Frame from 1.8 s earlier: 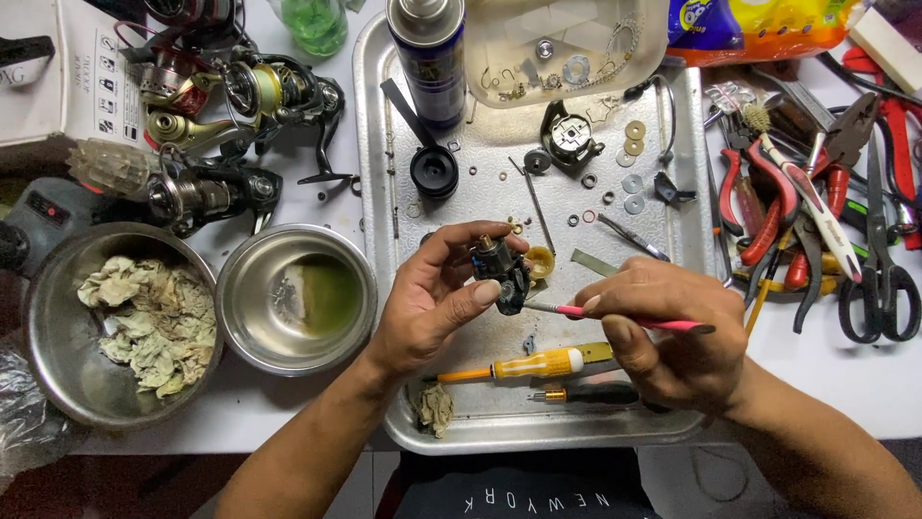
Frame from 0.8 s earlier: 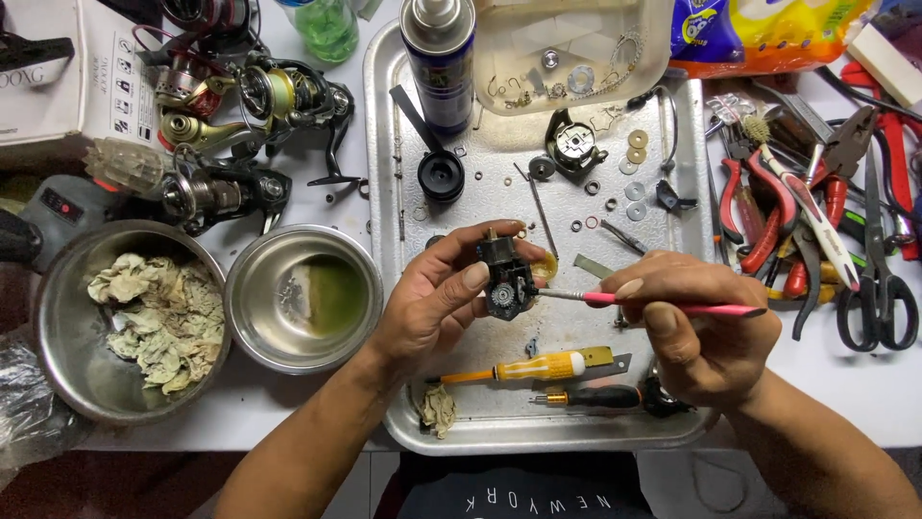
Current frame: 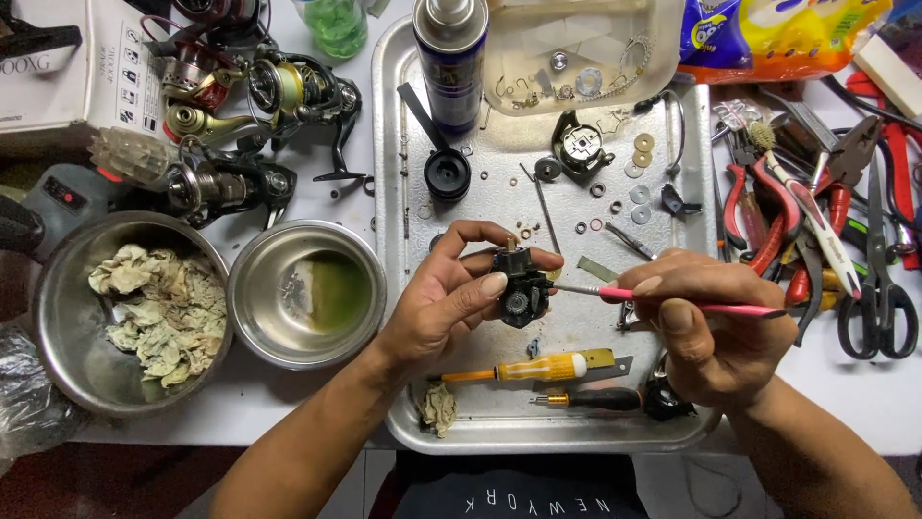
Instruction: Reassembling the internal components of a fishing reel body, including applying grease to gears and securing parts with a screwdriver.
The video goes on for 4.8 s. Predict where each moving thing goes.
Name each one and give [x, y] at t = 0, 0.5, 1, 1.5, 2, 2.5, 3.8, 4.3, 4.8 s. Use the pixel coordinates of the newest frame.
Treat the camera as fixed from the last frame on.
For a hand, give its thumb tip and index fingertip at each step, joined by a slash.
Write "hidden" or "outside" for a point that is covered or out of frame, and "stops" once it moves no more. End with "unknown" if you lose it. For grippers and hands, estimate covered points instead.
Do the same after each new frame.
black fishing reel body: [520, 285] [509, 277] [469, 275] [469, 273] [510, 278] [556, 286] [528, 256] [541, 265] [550, 272]
pink-handled brush: [663, 300] [665, 299] [623, 291] [580, 259] [579, 259] [623, 253] [594, 263] [670, 323] [634, 334]
left hand: [498, 283]/[505, 248] [489, 272]/[502, 236] [468, 250]/[470, 243] [436, 250]/[447, 232] [463, 272]/[467, 257] [511, 278]/[508, 307] [474, 260]/[485, 267] [496, 273]/[512, 260] [503, 278]/[513, 275]
right hand: [676, 302]/[652, 291] [675, 300]/[651, 293] [636, 297]/[605, 285] [548, 293]/[555, 257] [538, 290]/[560, 261] [584, 280]/[596, 255] [578, 257]/[565, 259] [693, 346]/[660, 321] [626, 339]/[605, 320]

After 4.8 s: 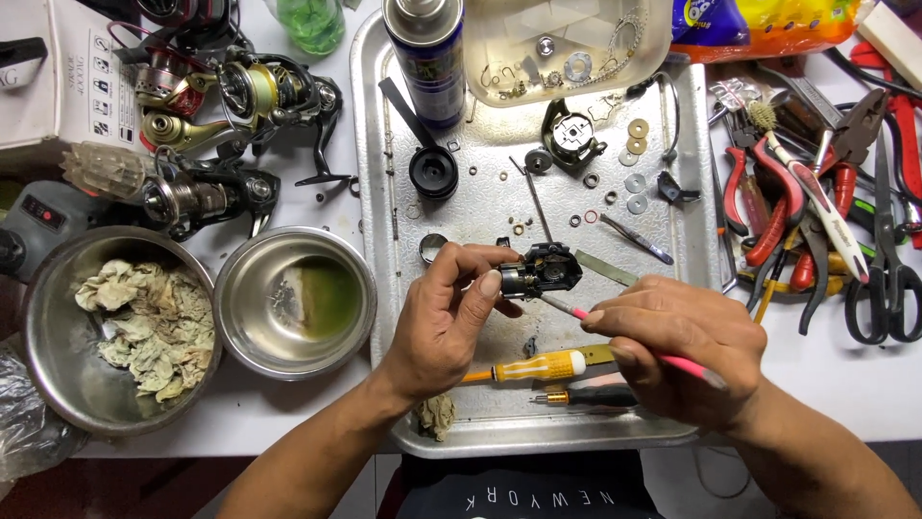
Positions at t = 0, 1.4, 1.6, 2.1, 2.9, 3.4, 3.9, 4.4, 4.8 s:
black fishing reel body: [542, 271] [548, 271] [546, 270] [512, 242] [525, 249] [538, 259] [540, 260] [542, 262] [545, 266]
pink-handled brush: [630, 336] [647, 337] [673, 329] [581, 269] [653, 329] [619, 337] [617, 347] [611, 349] [606, 347]
left hand: [493, 280]/[504, 275] [501, 286]/[503, 279] [499, 286]/[502, 279] [462, 270]/[465, 258] [477, 275]/[479, 266] [491, 281]/[494, 272] [493, 281]/[495, 278] stops
right hand: [621, 342]/[599, 321] [638, 343]/[614, 314] [677, 337]/[642, 318] [567, 269]/[567, 267] [671, 351]/[639, 319] [611, 344]/[592, 310] [600, 366]/[591, 318] [594, 368]/[582, 325] [594, 368]/[576, 325]

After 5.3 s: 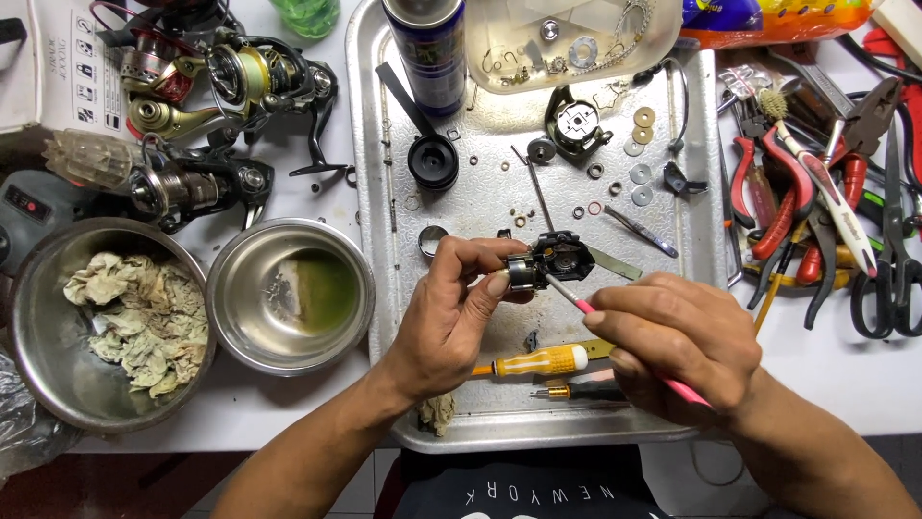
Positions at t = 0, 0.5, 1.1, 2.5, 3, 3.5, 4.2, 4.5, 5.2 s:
black fishing reel body: [552, 262] [553, 265] [556, 267] [514, 229] [517, 229] [539, 245] [546, 251] [547, 252] [549, 258]
pink-handled brush: [625, 339] [650, 335] [658, 327] [585, 258] [613, 266] [641, 308] [647, 317] [640, 315] [708, 278]
left hand: [501, 281]/[505, 268] [501, 283]/[502, 269] [504, 285]/[504, 271] [464, 254]/[459, 248] [468, 257]/[463, 250] [491, 270]/[482, 265] [497, 273]/[491, 268] stops
right hand: [616, 359]/[596, 317] [638, 348]/[621, 308] [656, 331]/[632, 298] [571, 248]/[566, 251] [601, 255]/[591, 267] [641, 321]/[615, 282] [643, 320]/[614, 295] [637, 323]/[610, 294] [724, 317]/[675, 259]

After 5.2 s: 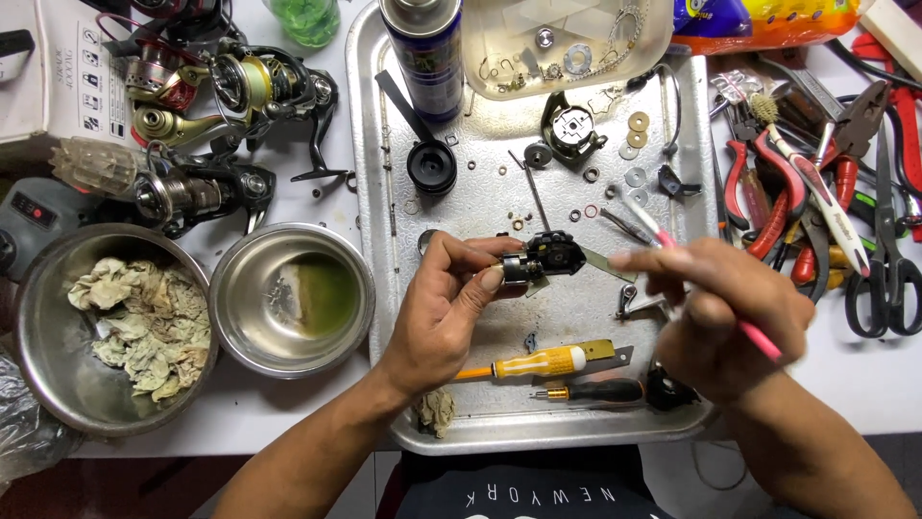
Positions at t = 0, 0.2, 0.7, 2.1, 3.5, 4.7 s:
pink-handled brush: [697, 277] [625, 227] [610, 241] [666, 265] [657, 313] [622, 358]
left hand: [495, 275]/[488, 270] [491, 274]/[486, 267] [495, 283]/[491, 266] [494, 285]/[487, 283] [502, 289]/[494, 292] [499, 283]/[494, 287]
right hand: [713, 314]/[666, 258] [558, 297]/[594, 227] [556, 292]/[581, 240] [654, 292]/[629, 256] [649, 323]/[609, 299] [617, 361]/[587, 341]

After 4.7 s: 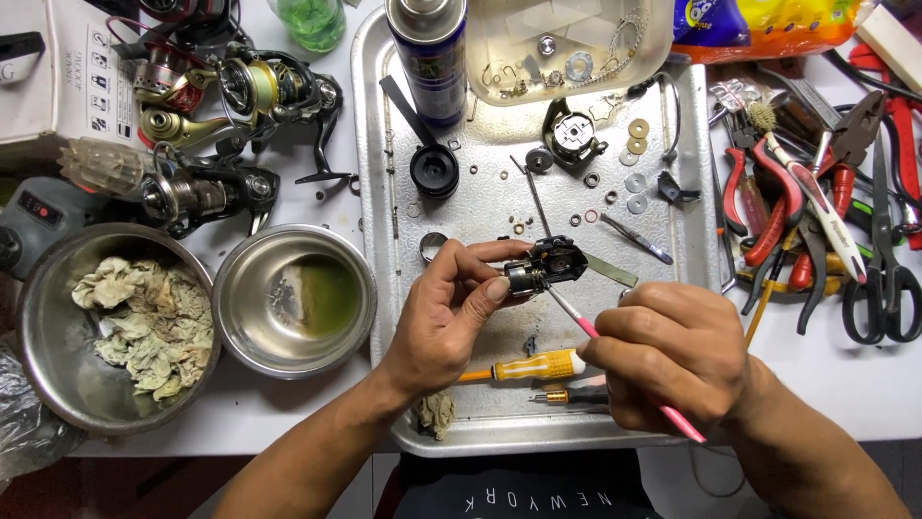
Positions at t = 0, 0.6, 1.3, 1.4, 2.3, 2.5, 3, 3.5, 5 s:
black fishing reel body: [547, 267] [547, 266] [550, 268] [550, 268] [512, 233] [515, 236] [520, 240] [531, 249] [547, 260]
pink-handled brush: [622, 360] [632, 347] [632, 338] [640, 347] [600, 268] [586, 265] [582, 265] [641, 310] [639, 329]
left hand: [501, 285]/[496, 290] [501, 284]/[493, 291] [504, 288]/[497, 289] [502, 287]/[499, 286] [463, 258]/[458, 254] [470, 261]/[462, 256] [476, 263]/[471, 259] [488, 276]/[479, 271] [500, 285]/[494, 281]
right hand: [616, 364]/[587, 344] [617, 349]/[593, 320] [619, 342]/[594, 314] [626, 348]/[602, 316] [593, 259]/[578, 265] [572, 255]/[559, 255] [569, 257]/[554, 259] [656, 326]/[608, 305] [631, 336]/[598, 306]

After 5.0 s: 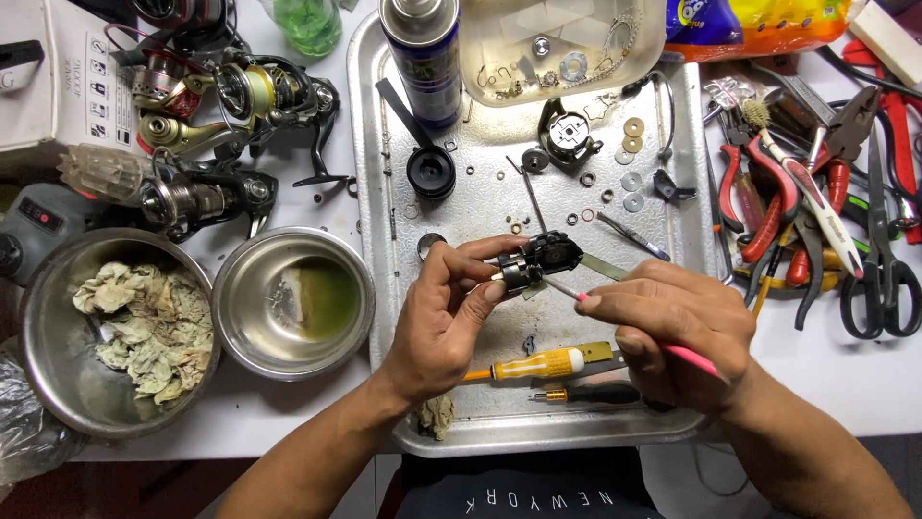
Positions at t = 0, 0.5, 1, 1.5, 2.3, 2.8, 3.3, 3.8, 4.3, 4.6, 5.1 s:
black fishing reel body: [542, 259] [544, 262] [543, 263] [542, 267] [543, 278] [542, 278] [538, 274] [535, 273] [526, 275] [487, 262] [441, 262]
pink-handled brush: [632, 326] [636, 330] [636, 335] [691, 308] [657, 328] [708, 319] [637, 246] [586, 252] [579, 256] [614, 223] [616, 203]
left hand: [495, 285]/[490, 281] [497, 287]/[488, 282] [497, 287]/[488, 283] [491, 284]/[475, 275] [494, 285]/[483, 274] [488, 282]/[481, 269] [485, 279]/[478, 266] [495, 291]/[479, 257] [493, 281]/[495, 245] [451, 260]/[461, 228] [405, 244]/[431, 206]
right hand: [625, 333]/[592, 304] [629, 338]/[599, 305] [617, 345]/[599, 306] [708, 308]/[659, 296] [646, 329]/[632, 312] [722, 312]/[687, 310] [596, 289]/[607, 244] [541, 301]/[560, 244] [535, 320]/[557, 249] [584, 317]/[590, 207] [599, 237]/[584, 212]

